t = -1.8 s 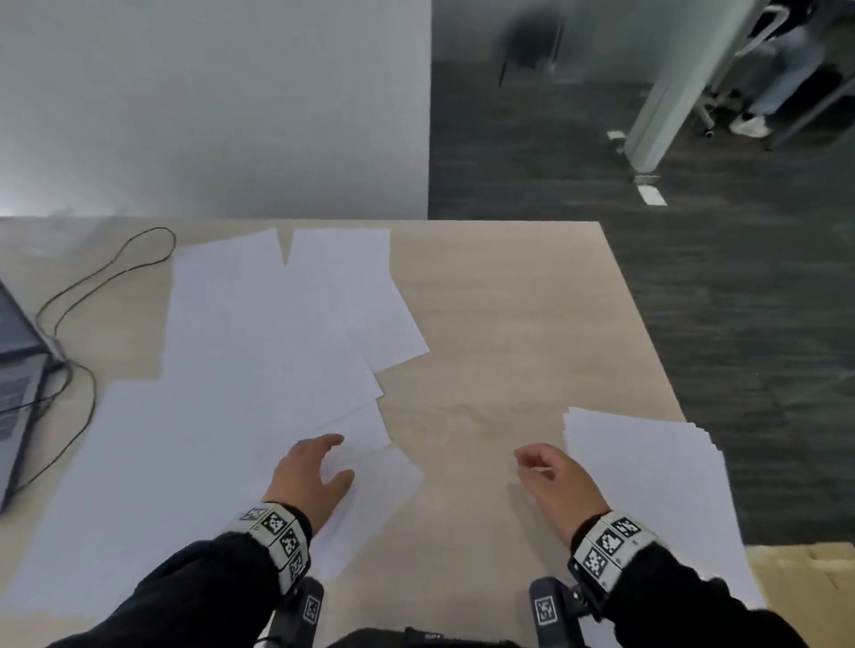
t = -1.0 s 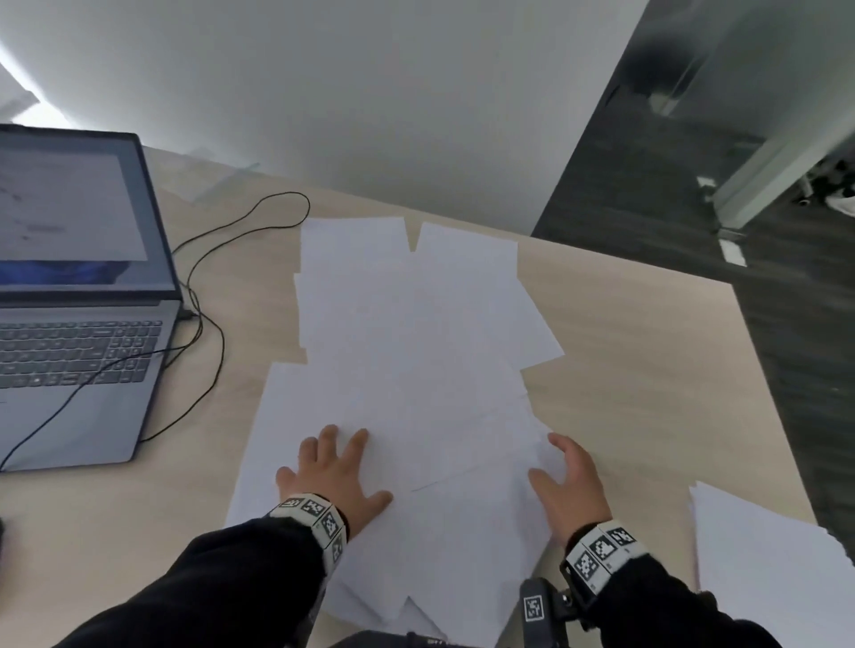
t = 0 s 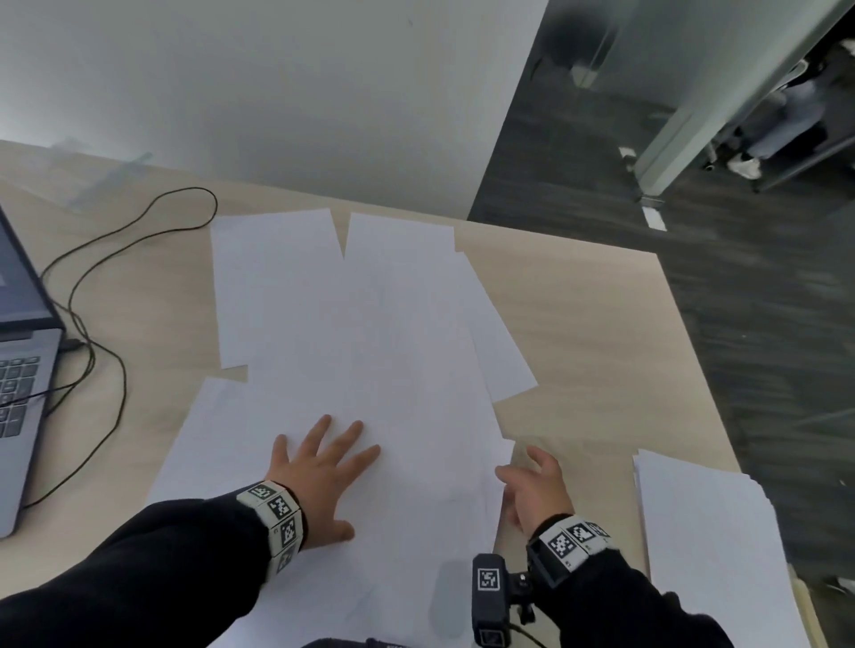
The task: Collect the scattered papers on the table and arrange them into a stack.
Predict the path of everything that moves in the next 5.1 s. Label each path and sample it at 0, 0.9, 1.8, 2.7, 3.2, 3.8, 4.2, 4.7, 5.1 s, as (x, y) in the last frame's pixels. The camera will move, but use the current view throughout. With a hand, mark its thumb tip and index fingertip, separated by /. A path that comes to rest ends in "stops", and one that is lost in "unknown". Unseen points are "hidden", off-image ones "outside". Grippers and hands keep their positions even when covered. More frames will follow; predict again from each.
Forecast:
bunch of white paper sheets: (414, 461) (428, 469) (447, 485) (497, 486) (473, 493) (432, 487) (398, 461) (427, 456) (491, 475)
left hand: (354, 529)/(376, 441) (366, 541)/(388, 456) (352, 538)/(394, 471) (342, 501)/(313, 432) (333, 492)/(313, 431) (331, 466)/(334, 464) (336, 487)/(330, 482) (327, 427)/(323, 413) (360, 452)/(340, 381)
right hand: (495, 473)/(520, 452) (493, 464)/(482, 483) (511, 480)/(487, 507) (557, 508)/(556, 503) (524, 515)/(523, 511) (478, 500)/(475, 489) (446, 490)/(437, 472) (473, 478)/(469, 467) (548, 498)/(543, 488)

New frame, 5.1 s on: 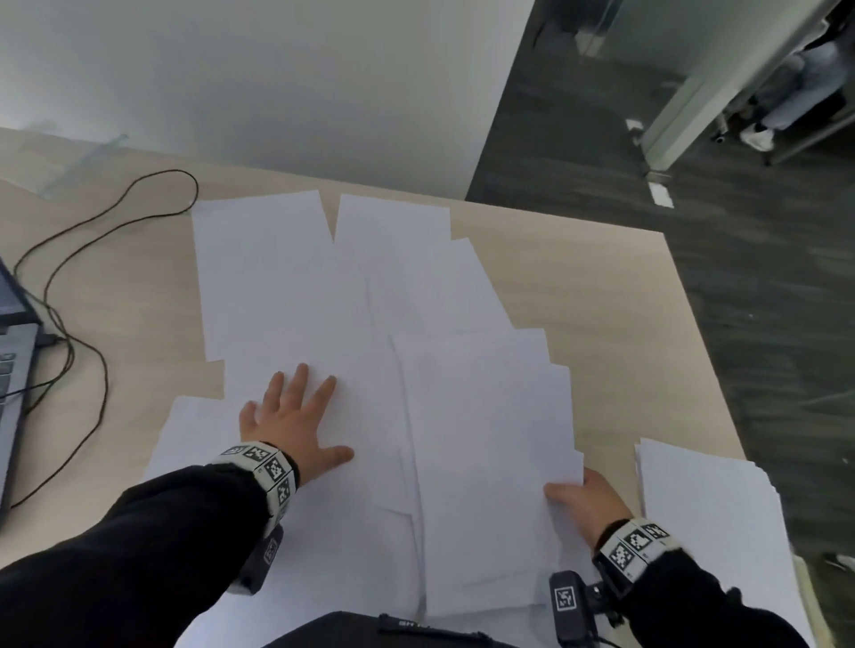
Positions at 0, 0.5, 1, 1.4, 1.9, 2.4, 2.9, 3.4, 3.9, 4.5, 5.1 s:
bunch of white paper sheets: (488, 468) (446, 480) (425, 482) (415, 486) (417, 495) (447, 525) (435, 526) (478, 495) (483, 442) (559, 406) (591, 478)
left hand: (352, 446)/(331, 374) (358, 478)/(386, 404) (342, 437)/(320, 370) (327, 390)/(290, 355) (344, 378)/(352, 388) (408, 421)/(417, 412) (369, 432)/(343, 388) (338, 431)/(319, 381) (440, 414)/(422, 406) (501, 424)/(480, 393) (549, 514)/(549, 470)
right hand: (546, 491)/(541, 480) (511, 481)/(510, 469) (491, 476)/(486, 462) (481, 473)/(473, 461) (492, 488)/(482, 470) (494, 508)/(485, 490) (483, 505)/(477, 478) (532, 471)/(534, 457) (540, 430)/(535, 414) (629, 447)/(608, 425) (630, 507)/(647, 496)

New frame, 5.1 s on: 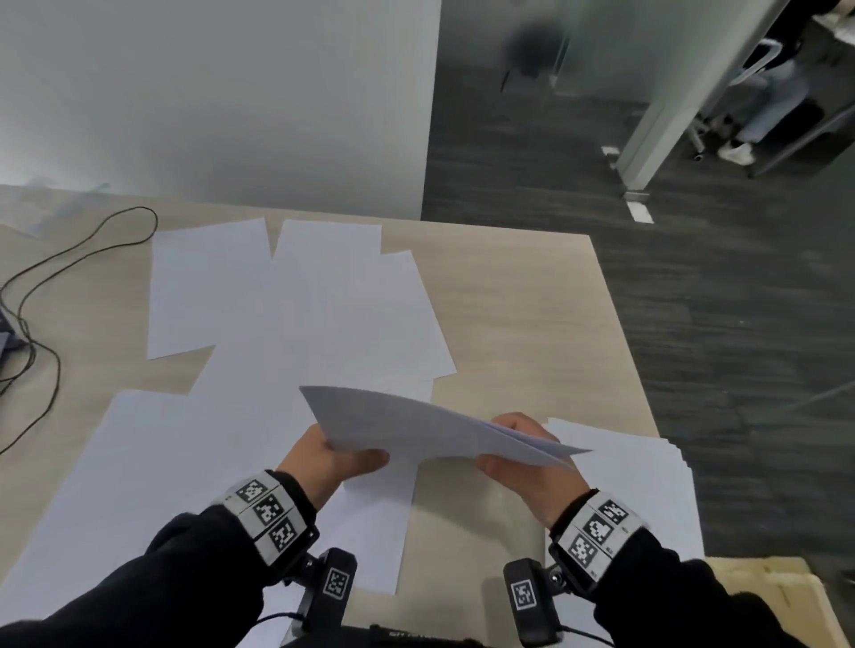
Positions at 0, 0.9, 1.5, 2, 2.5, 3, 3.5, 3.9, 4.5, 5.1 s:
bunch of white paper sheets: (434, 428) (627, 566) hidden hidden hidden hidden hidden hidden hidden hidden
bunch of white paper sheets: (261, 434) (261, 434) (261, 434) (296, 462) (300, 432) (315, 428) (299, 462) (315, 477) (316, 441) (303, 353)
left hand: (388, 457)/(393, 420) (562, 535)/(550, 533) (423, 484)/(429, 479) (124, 509)/(37, 494) (158, 458)/(124, 431) (179, 438)/(170, 445) (169, 465)/(184, 454) (213, 463)/(207, 462) (205, 430)/(209, 422) (214, 360)/(212, 351)
right hand: (476, 456)/(487, 442) (710, 599)/(700, 559) (587, 492)/(582, 476) (351, 464)/(361, 425) (312, 463)/(324, 408) (330, 404)/(349, 372) (311, 438)/(311, 413) (316, 450)/(321, 425) (353, 416)/(405, 386) (327, 378)/(334, 368)

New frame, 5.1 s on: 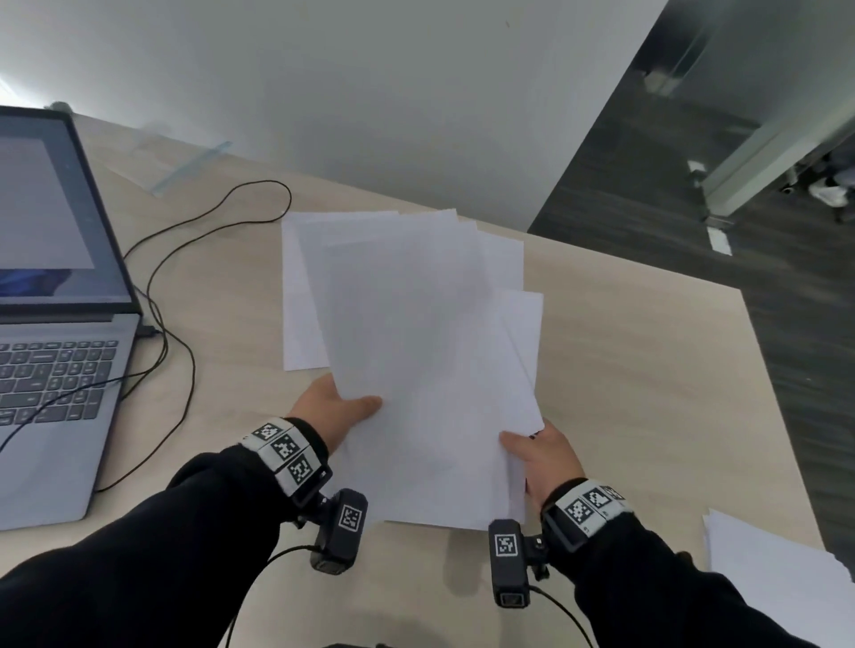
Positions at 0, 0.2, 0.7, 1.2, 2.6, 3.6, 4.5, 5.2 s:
bunch of white paper sheets: (425, 374) (466, 337) (475, 312) (437, 380) (419, 457) (429, 480) (686, 457) (822, 639)
white paper sheet: (302, 294) (302, 294) (366, 258) hidden hidden hidden hidden hidden
left hand: (379, 397)/(375, 384) (382, 348)/(361, 321) (367, 362)/(358, 316) (384, 420)/(380, 375) (376, 466)/(347, 418) (387, 515)/(380, 448) (545, 468)/(547, 450) (690, 584)/(682, 547)
right hand: (498, 437)/(498, 422) (530, 407)/(529, 404) (542, 354)/(539, 349) (509, 421)/(501, 413) (495, 478)/(516, 463) (467, 470)/(497, 465) (694, 546)/(691, 544) outside

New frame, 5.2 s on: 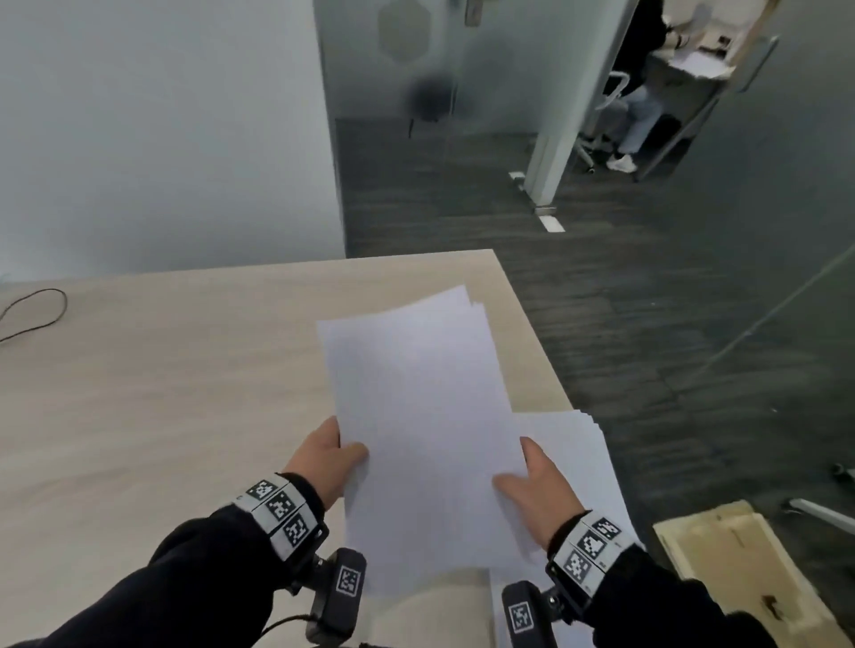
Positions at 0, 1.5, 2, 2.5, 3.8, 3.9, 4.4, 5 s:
thick stack of white paper: (572, 481) (530, 476) (448, 399) (459, 400) (464, 409) stops
left hand: (366, 452)/(371, 431) (498, 450)/(460, 430) (411, 406)/(405, 395) (413, 401)/(408, 374) (398, 323)/(405, 331) (395, 318)/(403, 331) (413, 335)/(419, 340) (403, 339)/(419, 341)
right hand: (502, 479)/(490, 454) (628, 486)/(614, 458) (521, 424)/(511, 411) (521, 414)/(513, 399) (575, 346)/(542, 369) (570, 347)/(547, 379) (575, 350)/(552, 374) (578, 354)/(551, 369)

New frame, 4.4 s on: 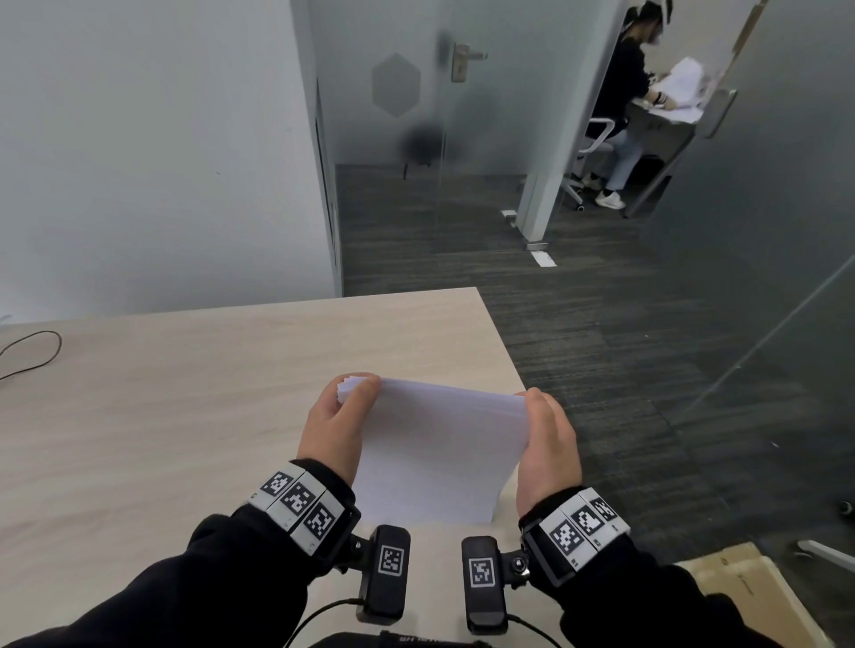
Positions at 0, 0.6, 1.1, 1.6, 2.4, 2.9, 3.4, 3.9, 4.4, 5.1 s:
thick stack of white paper: (436, 450) (437, 452) (435, 453) (432, 453) (326, 452) (279, 477) (289, 482) (272, 480) (281, 486) (269, 498)
left hand: (372, 378)/(381, 382) (362, 382)/(382, 383) (399, 412)/(382, 373) (391, 417)/(393, 405) (210, 441)/(185, 418) (200, 492)/(191, 487) (204, 496)/(202, 489) (164, 472)/(180, 450) (148, 458)/(184, 453) (143, 465)/(174, 449)
right hand: (528, 391)/(511, 414) (534, 395)/(510, 409) (536, 372)/(519, 412) (510, 376)/(516, 369) (407, 417)/(403, 418) (360, 482)/(360, 465) (370, 490)/(371, 467) (351, 450)/(365, 456) (393, 450)/(372, 463) (376, 450)/(363, 464)

